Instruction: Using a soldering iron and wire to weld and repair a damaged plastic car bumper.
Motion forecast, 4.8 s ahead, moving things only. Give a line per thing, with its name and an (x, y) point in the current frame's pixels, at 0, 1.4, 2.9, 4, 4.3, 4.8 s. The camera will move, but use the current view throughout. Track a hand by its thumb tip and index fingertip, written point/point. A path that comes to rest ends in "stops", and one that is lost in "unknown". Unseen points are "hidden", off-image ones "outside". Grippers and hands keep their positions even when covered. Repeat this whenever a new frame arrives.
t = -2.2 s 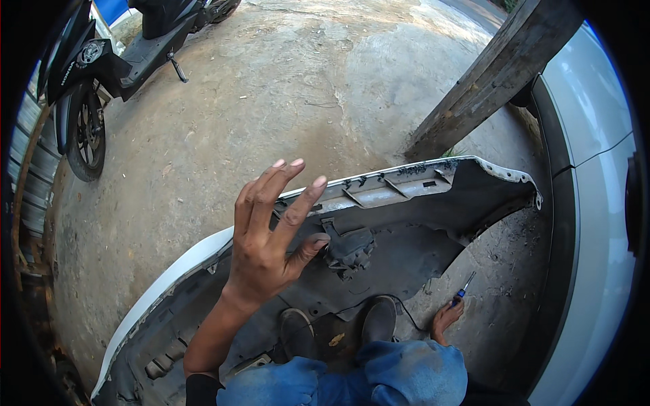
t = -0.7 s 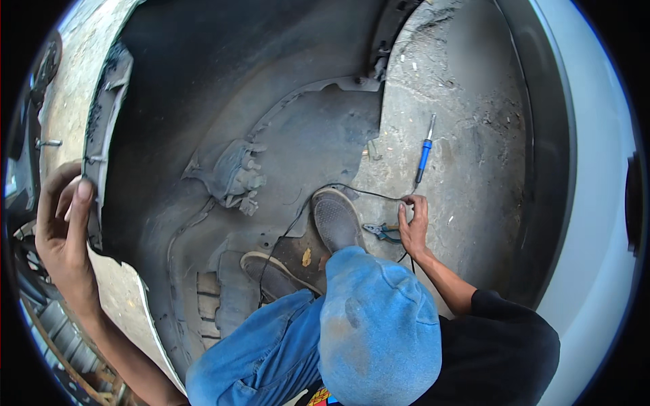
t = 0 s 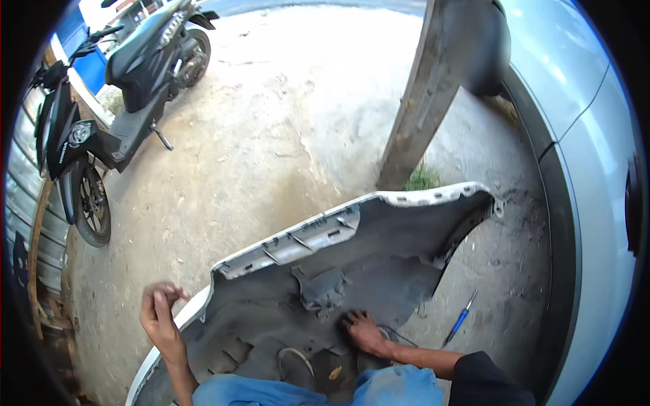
thin piece of metal wire: hidden (341, 306) (326, 308) (320, 308) (326, 307) (331, 309)
left hand: (156, 290)/(169, 290) (265, 253)/(275, 282) (323, 319)/(323, 323) (322, 323)/(317, 322) (328, 326)/(324, 323) (335, 333)/(332, 325)
right hand: (351, 335)/(344, 322) (344, 297)/(351, 294) (336, 311)/(336, 302) (330, 312)/(331, 303) (332, 313)/(334, 304) (335, 316)/(336, 308)

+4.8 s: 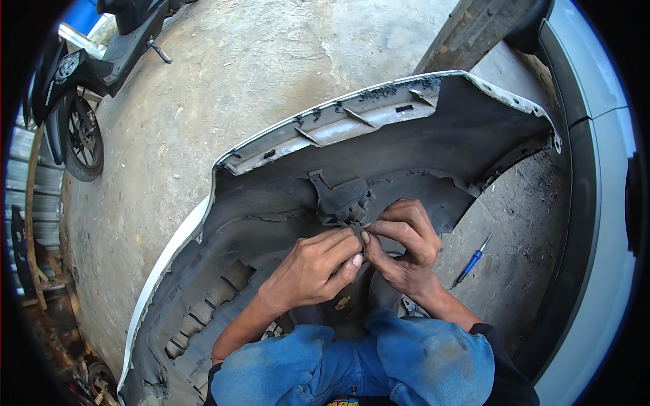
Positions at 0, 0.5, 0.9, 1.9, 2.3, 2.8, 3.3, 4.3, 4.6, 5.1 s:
left hand: (362, 260)/(357, 249) (354, 246)/(352, 241) (346, 245)/(344, 245) (341, 241)/(336, 237) (348, 241)/(340, 239) (349, 240)/(342, 240) (349, 246)/(345, 235) (345, 236)/(346, 227) stops
right hand: (364, 238)/(369, 226) (362, 236)/(366, 227) (357, 237)/(362, 226) (358, 233)/(363, 211) (357, 234)/(360, 219) (355, 233)/(357, 219) (356, 231)/(357, 222) (357, 227)/(360, 232) stops

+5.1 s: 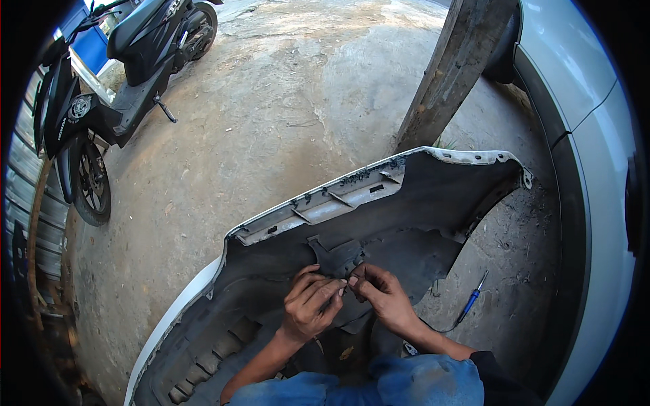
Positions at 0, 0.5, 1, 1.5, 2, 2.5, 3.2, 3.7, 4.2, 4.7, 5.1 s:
pliers with teal and tan handles: (410, 349) (410, 349) (410, 349) (410, 349) (410, 349) (410, 349) (410, 349) (410, 349) (410, 349) (418, 343) (368, 304)
thin piece of metal wire: (347, 282) (349, 295) (342, 291) (344, 291) (343, 288) (337, 296) (341, 300) (348, 301) (356, 299) (363, 298) (342, 290)
left hand: (338, 289)/(341, 282) (337, 302)/(342, 295) (334, 298)/(334, 293) (337, 300)/(339, 293) (340, 297)/(334, 289) (336, 304)/(330, 290) (335, 306)/(329, 298) (342, 304)/(339, 297) (367, 316)/(364, 313) (358, 298)/(355, 294) (340, 294)/(331, 290)
right hand: (352, 281)/(352, 289) (351, 297)/(353, 297) (348, 296)/(347, 286) (350, 292)/(348, 285) (348, 290)/(346, 281) (345, 300)/(345, 288) (346, 299)/(343, 295) (443, 313)/(440, 310) (411, 369)/(432, 351) (412, 351)/(416, 348) (368, 324)/(361, 293)

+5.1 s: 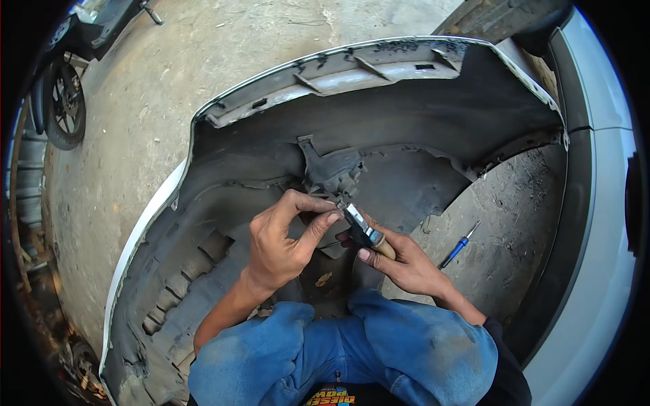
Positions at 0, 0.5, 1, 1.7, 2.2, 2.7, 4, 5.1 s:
pliers with teal and tan handles: (366, 230) (358, 228) (358, 227) (351, 230) (361, 240) (384, 239) (382, 254) (396, 254)
thin piece of metal wire: (338, 208) (339, 217) (339, 217) (331, 216) (338, 220) (347, 227) (349, 223) (387, 239)
left hand: (334, 214)/(323, 206) (332, 225)/(325, 220) (333, 225)/(325, 223) (331, 226)/(328, 222) (351, 234)/(345, 233) (348, 231)/(345, 226) (364, 219)/(374, 243) (387, 249)/(387, 236)
right hand: (360, 254)/(354, 214) (351, 253)/(342, 224) (349, 251)/(347, 218) (337, 246)/(351, 234) (350, 248)/(363, 244) (379, 253)/(388, 229) (391, 269)/(382, 234) (387, 278)/(385, 246)

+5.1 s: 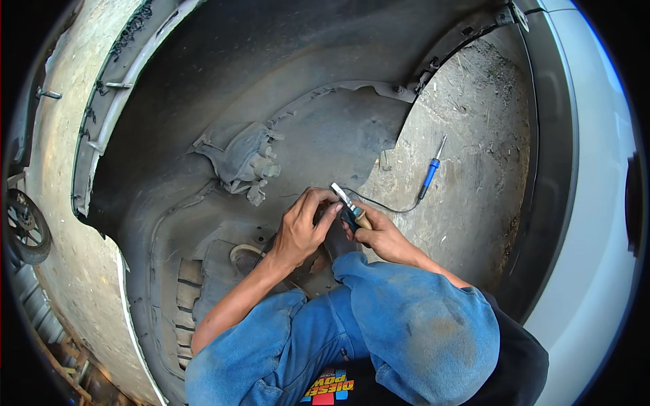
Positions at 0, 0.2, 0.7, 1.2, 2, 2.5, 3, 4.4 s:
pliers with teal and tan handles: (353, 209) (345, 213) (365, 235) stops
thin piece of metal wire: (333, 199) (293, 194) (102, 171) (105, 152) (98, 153) (100, 146) (105, 143) (97, 146)
left hand: (338, 210)/(332, 196) (321, 206)/(316, 198) (112, 183)/(91, 187) (111, 168)/(99, 161) (99, 161)/(91, 143) (109, 154)/(109, 137) (114, 152)/(112, 135) (106, 156)/(100, 144)
right hand: (355, 237)/(341, 202) (355, 237)/(345, 203) (372, 218)/(362, 190) (109, 142)/(71, 141) (105, 145)/(88, 139) (107, 142)/(91, 143) (120, 137)/(98, 142) (123, 143)/(87, 152)

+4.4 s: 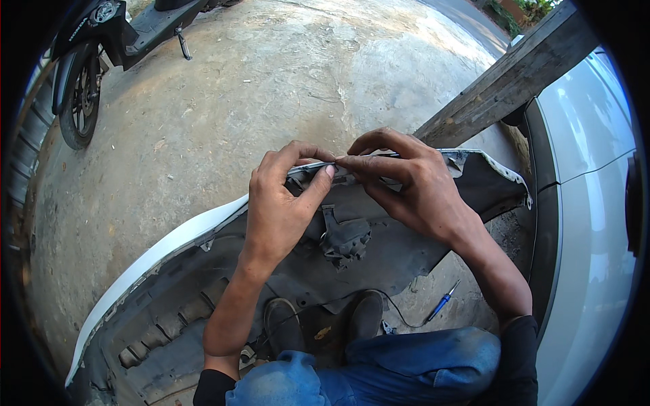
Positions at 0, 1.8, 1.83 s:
left hand: (323, 170)/(321, 158) (322, 179)/(316, 153) (319, 184)/(312, 152)
right hand: (368, 182)/(343, 162) (515, 210)/(523, 192) (527, 223)/(536, 208)

